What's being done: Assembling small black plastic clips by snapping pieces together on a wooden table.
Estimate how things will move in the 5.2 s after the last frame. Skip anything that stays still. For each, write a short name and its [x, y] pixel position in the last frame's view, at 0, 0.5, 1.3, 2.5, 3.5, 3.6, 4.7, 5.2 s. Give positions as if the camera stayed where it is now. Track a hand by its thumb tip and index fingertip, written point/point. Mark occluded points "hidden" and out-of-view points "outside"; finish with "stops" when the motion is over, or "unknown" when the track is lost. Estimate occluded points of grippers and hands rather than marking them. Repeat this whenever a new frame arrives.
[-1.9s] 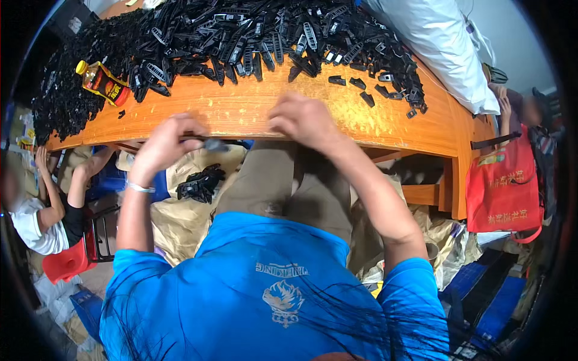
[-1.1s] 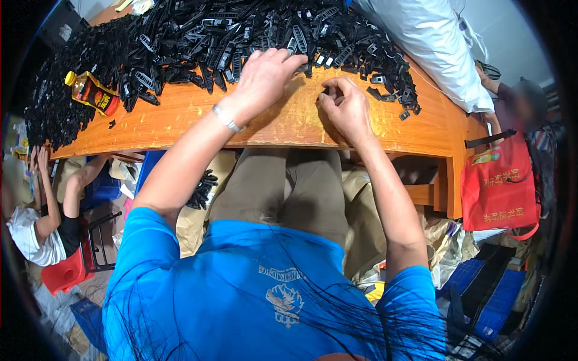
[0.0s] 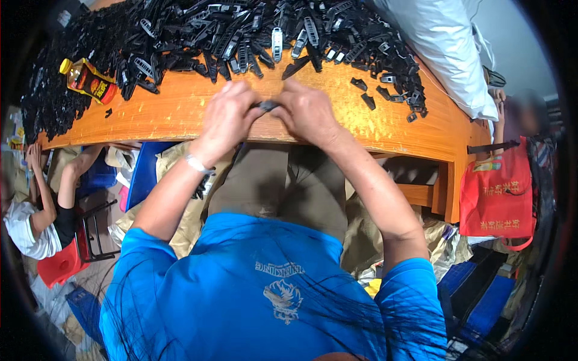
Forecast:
long black clip body: [295, 68] [295, 68] [297, 93] hidden hidden hidden hidden hidden
small black clip cap: [359, 84] [354, 81] [315, 94] hidden hidden hidden hidden hidden
long black clip body: hidden hidden hidden hidden [284, 86] [280, 86] [179, 140] hidden
small black clip cap: [368, 101] [368, 101] [368, 101] [360, 98] [304, 91] [299, 85] [189, 140] hidden
long black clip body: hidden hidden hidden [264, 58] [264, 58] [264, 58] [264, 58] [278, 73]
small black clip cap: [383, 93] [383, 93] [383, 93] [383, 93] [383, 93] [383, 93] [382, 91] [360, 93]
left hand: [258, 112]/[254, 103] [284, 78]/[281, 66] [292, 95]/[289, 87] [248, 73]/[256, 61] [277, 93]/[275, 82] [274, 98]/[271, 84] [167, 142]/[173, 124] [267, 63]/[272, 55]
right hand: [275, 112]/[279, 106] [359, 88]/[354, 79] [316, 102]/[317, 88] [361, 104]/[362, 93] [307, 100]/[310, 89] [301, 95]/[304, 83] [379, 95]/[381, 86] [364, 97]/[362, 87]

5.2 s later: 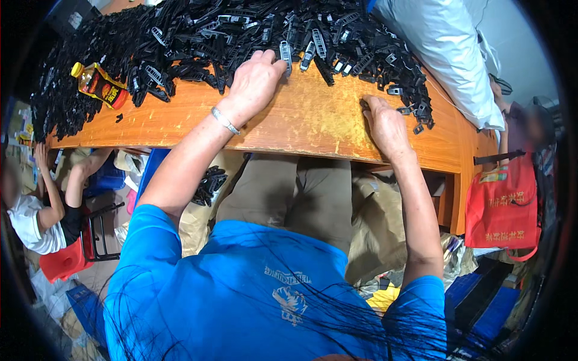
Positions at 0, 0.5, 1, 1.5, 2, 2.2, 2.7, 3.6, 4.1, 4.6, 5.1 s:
long black clip body: [285, 86] [298, 101] [299, 112] [284, 105] hidden hidden hidden hidden hidden hidden hidden
small black clip cap: [365, 106] [350, 115] [321, 111] [292, 104] hidden hidden hidden hidden hidden hidden hidden
long black clip body: hidden hidden hidden hidden hidden hidden [292, 76] [295, 97] [291, 106] [184, 152] hidden
small black clip cap: hidden hidden hidden hidden [393, 92] [382, 89] [351, 114] [329, 118] [306, 104] [194, 152] hidden
long black clip body: hidden hidden hidden hidden hidden hidden hidden [280, 65] [280, 65] [280, 65] [289, 85]
left hand: [275, 76]/[279, 68] [306, 101]/[296, 87] [288, 115]/[287, 102] [281, 112]/[277, 107] [226, 106]/[222, 90] [285, 76]/[277, 51] [285, 77]/[282, 72] [285, 103]/[286, 94] [288, 112]/[283, 104] [174, 124]/[187, 110] [292, 76]/[279, 66]
right hand: [369, 110]/[367, 100] [348, 122]/[350, 113] [320, 120]/[322, 107] [291, 111]/[290, 104] [395, 95]/[400, 89] [383, 94]/[388, 89] [346, 116]/[359, 116] [333, 122]/[331, 114] [310, 110]/[311, 103] [377, 106]/[378, 98] [377, 114]/[382, 111]

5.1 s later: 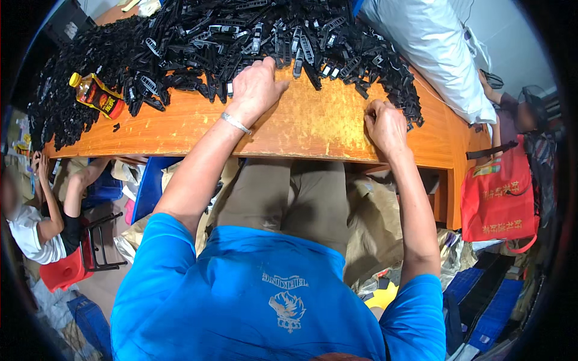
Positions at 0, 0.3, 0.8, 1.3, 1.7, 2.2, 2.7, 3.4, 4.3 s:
long black clip body: [280, 90] [285, 100] [293, 110] [295, 109] [289, 109] [282, 107] hidden hidden hidden
small black clip cap: [370, 114] [350, 125] [337, 118] [298, 131] [307, 112] [290, 107] hidden hidden hidden
long black clip body: hidden [270, 75] [270, 75] [270, 75] [270, 75] [270, 75] [270, 75] [293, 113] [273, 110]
small black clip cap: hidden hidden hidden hidden hidden hidden [365, 87] [356, 102] [280, 112]
left hand: [283, 82]/[270, 72] [280, 109]/[273, 95] [280, 115]/[278, 106] [293, 128]/[288, 122] [285, 116]/[280, 108] [278, 114]/[273, 107] [230, 108]/[235, 95] [286, 120]/[283, 110] [269, 118]/[263, 113]
right hand: [367, 115]/[373, 112] [352, 130]/[357, 125] [342, 125]/[340, 118] [297, 139]/[298, 126] [305, 123]/[308, 110] [291, 112]/[293, 105] [363, 92]/[367, 84] [353, 104]/[358, 99] [282, 116]/[281, 109]

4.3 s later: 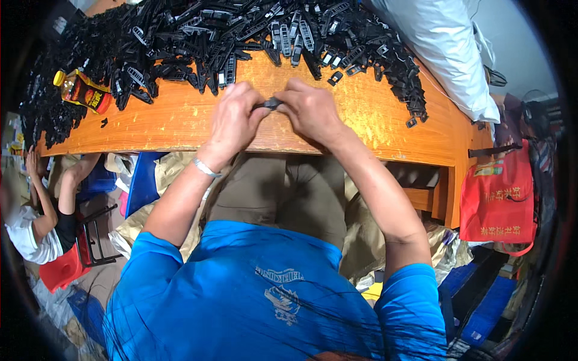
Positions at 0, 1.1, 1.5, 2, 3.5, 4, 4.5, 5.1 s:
long black clip body: hidden [315, 94] [307, 99] [304, 100] hidden hidden hidden hidden
small black clip cap: hidden [333, 107] [334, 99] [319, 99] hidden hidden hidden hidden
long black clip body: hidden hidden hidden hidden [303, 97] [305, 113] [300, 120] [280, 114]
small black clip cap: hidden hidden hidden hidden [367, 71] [356, 104] [321, 119] [289, 113]
left hand: [265, 110]/[258, 104] [307, 99]/[306, 93] [295, 103]/[295, 93] [296, 102]/[293, 97] [300, 102]/[294, 91] [300, 119]/[296, 103] [289, 124]/[290, 115] [276, 118]/[273, 111]
right hand: [279, 108]/[278, 100] [340, 113]/[334, 103] [342, 104]/[336, 93] [322, 102]/[322, 93] [367, 78]/[368, 68] [355, 111]/[359, 97] [327, 127]/[325, 115] [289, 122]/[290, 112]

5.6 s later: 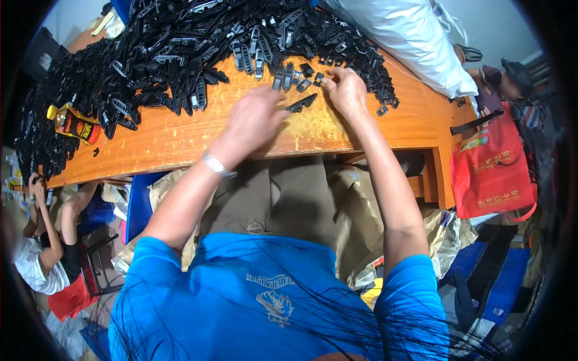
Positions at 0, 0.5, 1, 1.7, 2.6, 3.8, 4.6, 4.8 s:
long black clip body: [302, 103] [294, 95] [264, 116] [223, 134] hidden hidden hidden hidden
small black clip cap: [319, 79] [326, 85] [297, 106] [233, 133] hidden hidden hidden hidden
long black clip body: [278, 79] [278, 79] [278, 79] [278, 79] [274, 97] [268, 114] hidden hidden
small black clip cap: [303, 85] [303, 85] [303, 85] [303, 85] [303, 102] [278, 112] hidden hidden
small black clip cap: hidden hidden [296, 78] [296, 78] [296, 78] [296, 78] [297, 77] [307, 91]
left hand: [284, 113]/[281, 99] [301, 106]/[298, 91] [260, 121]/[258, 106] [210, 141]/[209, 131] [263, 107]/[261, 103] [260, 119]/[257, 112] [288, 85]/[288, 77] [284, 94]/[281, 88]
right hand: [325, 80]/[330, 73] [323, 91]/[326, 79] [298, 114]/[300, 104] [254, 132]/[252, 123] [303, 111]/[307, 101] [285, 115]/[285, 107] [297, 85]/[300, 77] [308, 94]/[310, 90]

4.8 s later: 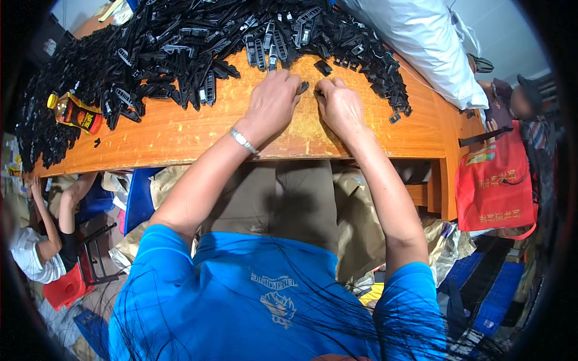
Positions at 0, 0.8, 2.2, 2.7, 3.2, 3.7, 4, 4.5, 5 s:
long black clip body: [302, 88] [286, 111] hidden hidden hidden hidden hidden hidden hidden
long black clip body: hidden [270, 64] [270, 64] [280, 73] [276, 97] [278, 119] [277, 121] [271, 125] [180, 172]
small black clip cap: [323, 68] [323, 68] [322, 66] [317, 97] [310, 107] [317, 122] [317, 123] [285, 121] [189, 172]
left hand: [295, 94]/[292, 88] [274, 117]/[272, 108] [249, 85]/[247, 71] [276, 85]/[277, 67] [264, 103]/[272, 91] [268, 124]/[270, 110] [262, 127]/[261, 116] [264, 127]/[261, 121] [165, 156]/[169, 145]
right hand: [319, 95]/[321, 91] [323, 101]/[323, 92] [318, 71]/[325, 61] [313, 99]/[318, 90] [316, 107]/[328, 99] [323, 124]/[325, 112] [320, 130]/[315, 117] [287, 126]/[292, 118] [282, 123]/[287, 115]

